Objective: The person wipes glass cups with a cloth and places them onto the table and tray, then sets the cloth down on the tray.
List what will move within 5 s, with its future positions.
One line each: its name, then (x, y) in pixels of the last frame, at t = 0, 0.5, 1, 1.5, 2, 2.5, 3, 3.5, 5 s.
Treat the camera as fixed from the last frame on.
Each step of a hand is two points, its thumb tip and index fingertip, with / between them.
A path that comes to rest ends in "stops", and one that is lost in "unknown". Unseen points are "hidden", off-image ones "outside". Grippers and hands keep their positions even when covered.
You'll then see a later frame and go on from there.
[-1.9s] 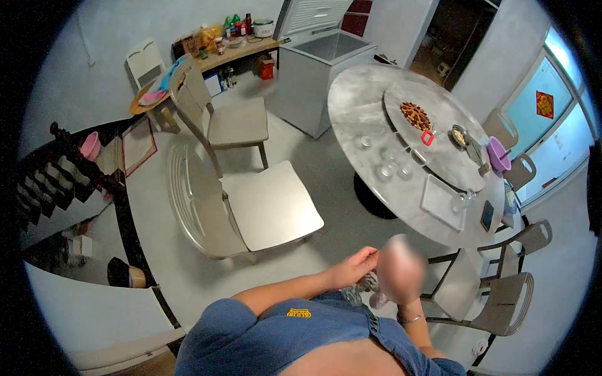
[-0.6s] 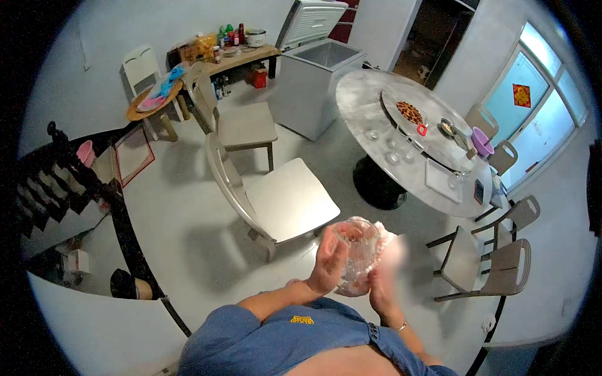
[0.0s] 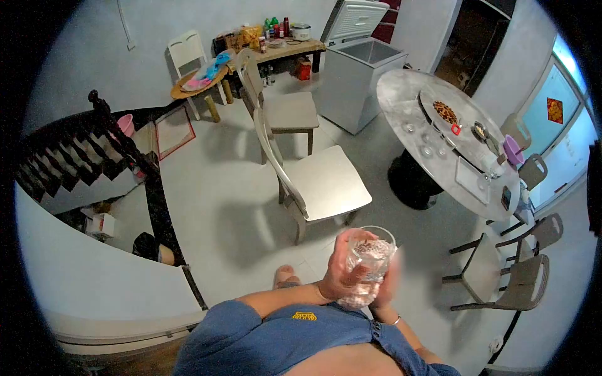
clear footed glass cup: (368, 258) (284, 228) (170, 203) (152, 207) (132, 154) (137, 121) (152, 97) (179, 79) (193, 62)
pink and white striped cloth: (365, 282) (311, 261) (207, 212) (149, 182) (137, 135) (142, 107) (159, 87) (186, 66) (202, 51)
left hand: (370, 270)/(361, 229) (283, 246)/(271, 206) (171, 218)/(171, 187) (151, 202)/(164, 191) (129, 150)/(143, 147) (137, 120)/(146, 117) (152, 92)/(161, 95) (182, 76)/(189, 78) (206, 59)/(207, 66)
right hand: (394, 262)/(376, 247) (325, 223)/(301, 222) (211, 189)/(201, 193) (148, 196)/(152, 189) (135, 140)/(136, 140) (137, 111)/(140, 111) (155, 89)/(157, 90) (181, 67)/(184, 70) (195, 54)/(202, 52)

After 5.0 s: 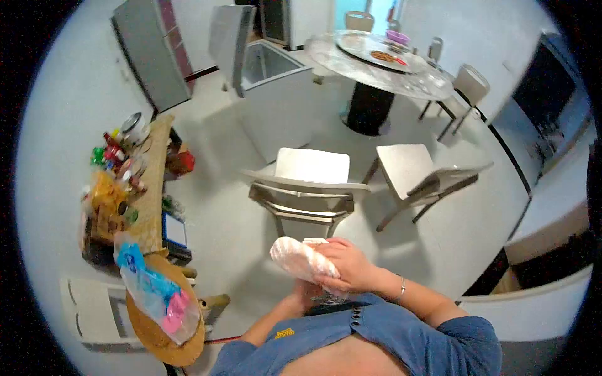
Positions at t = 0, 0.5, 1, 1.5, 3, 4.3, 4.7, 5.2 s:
clear footed glass cup: (326, 291) (395, 239) (476, 205) (515, 232) (530, 179) (536, 150) (520, 117) (516, 104)
pink and white striped cloth: (304, 258) (406, 230) (468, 228) (488, 235) (529, 190) (532, 156) (521, 132) (498, 117)
left hand: (310, 257)/(330, 254) (350, 222)/(383, 234) (451, 217)/(438, 204) (492, 261)/(504, 228) (525, 193)/(521, 194) (528, 154)/(529, 164) (510, 121)/(509, 124) (514, 120)/(507, 108)
right hand: (317, 280)/(311, 259) (415, 247)/(408, 236) (484, 221)/(465, 209) (495, 235)/(479, 233) (529, 186)/(526, 188) (534, 154)/(531, 155) (524, 136)/(520, 136) (504, 119)/(500, 119)

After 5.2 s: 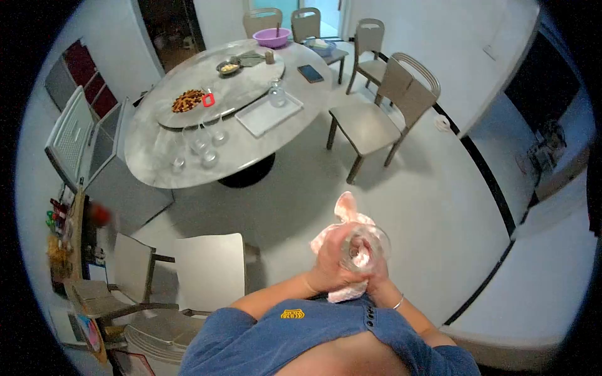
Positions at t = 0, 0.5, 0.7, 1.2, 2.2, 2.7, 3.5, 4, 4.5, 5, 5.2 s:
clear footed glass cup: (364, 250) (376, 198) (353, 174) (264, 99) (223, 88) stops
clear footed glass cup: (277, 94) (277, 94) (277, 94) (277, 94) (277, 94) (276, 94) (274, 79) (268, 79) (278, 66) (291, 70) (283, 75)
pink and white striped cloth: (342, 230) (359, 184) (349, 168) (293, 112) (280, 100) (296, 85) (267, 60) (285, 53) (289, 48) (300, 51) (283, 53)
left hand: (372, 276)/(354, 225) (381, 205)/(375, 162) (361, 177)/(348, 140) (274, 102)/(257, 89) (233, 86)/(214, 86) (277, 93)/(260, 87) (274, 68)/(279, 68) (256, 67)/(266, 66) (279, 56)/(277, 57) (279, 73)/(274, 62) (290, 68)/(276, 56)
right hand: (367, 239)/(359, 231) (360, 202)/(354, 197) (345, 171)/(343, 172) (288, 109)/(289, 109) (278, 94)/(278, 104) (295, 75)/(294, 86) (275, 66)/(275, 59) (285, 53)/(285, 59) (286, 46)/(287, 51) (294, 53)/(297, 57) (278, 56)/(284, 58)

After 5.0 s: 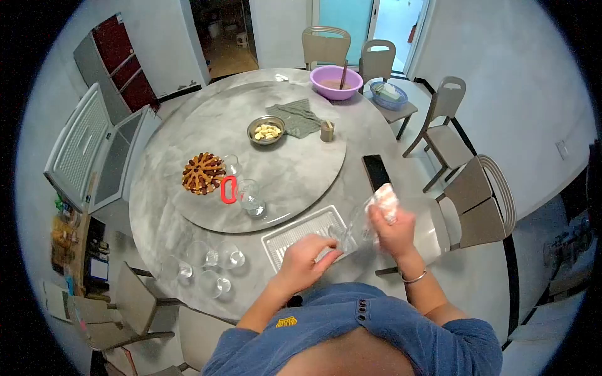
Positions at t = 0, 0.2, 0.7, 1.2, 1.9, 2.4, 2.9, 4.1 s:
clear footed glass cup: (357, 230) (342, 250) (333, 275) (294, 247) (305, 247) (304, 239) (321, 289) (345, 250)
pink and white striped cloth: (384, 207) (355, 224) (349, 239) (339, 229) (334, 271) (340, 236) (340, 261) (346, 279)
left hand: (337, 263)/(334, 234) (356, 264)/(340, 221) (320, 249)/(346, 247) (271, 231)/(296, 224) (313, 278)/(278, 223) (307, 256)/(284, 212) (332, 259)/(326, 227) (352, 275)/(320, 234)
right hand: (373, 211)/(375, 214) (344, 233)/(353, 231) (336, 252)/(347, 251) (339, 250)/(337, 236) (332, 225)/(303, 228) (341, 233)/(333, 219) (331, 271)/(333, 259) (342, 253)/(333, 245)

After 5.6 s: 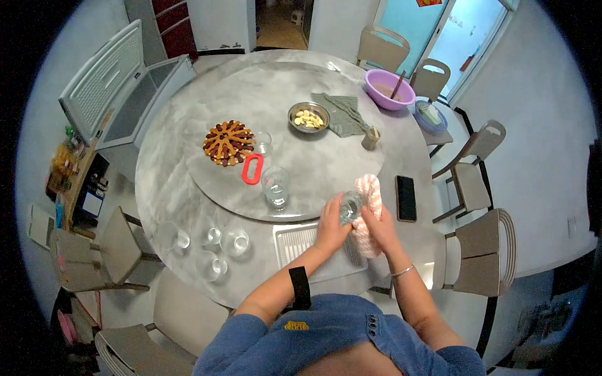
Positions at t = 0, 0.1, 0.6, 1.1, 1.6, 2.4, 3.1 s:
clear footed glass cup: (350, 208) (342, 194) (322, 173) stops
pink and white striped cloth: (368, 211) (360, 198) (339, 175) (369, 186) (327, 254) (322, 246) (322, 260)
left hand: (350, 223)/(341, 194) (342, 208)/(331, 181) (325, 184)/(304, 163) (331, 205)/(309, 189) (323, 266)/(313, 239) (270, 283)/(271, 281) (303, 288)/(302, 282)
right hand: (364, 209)/(364, 204) (357, 195)/(357, 191) (336, 167)/(332, 169) (378, 177)/(370, 176) (330, 240)/(316, 238) (323, 270)/(328, 256) (349, 177)/(351, 172)

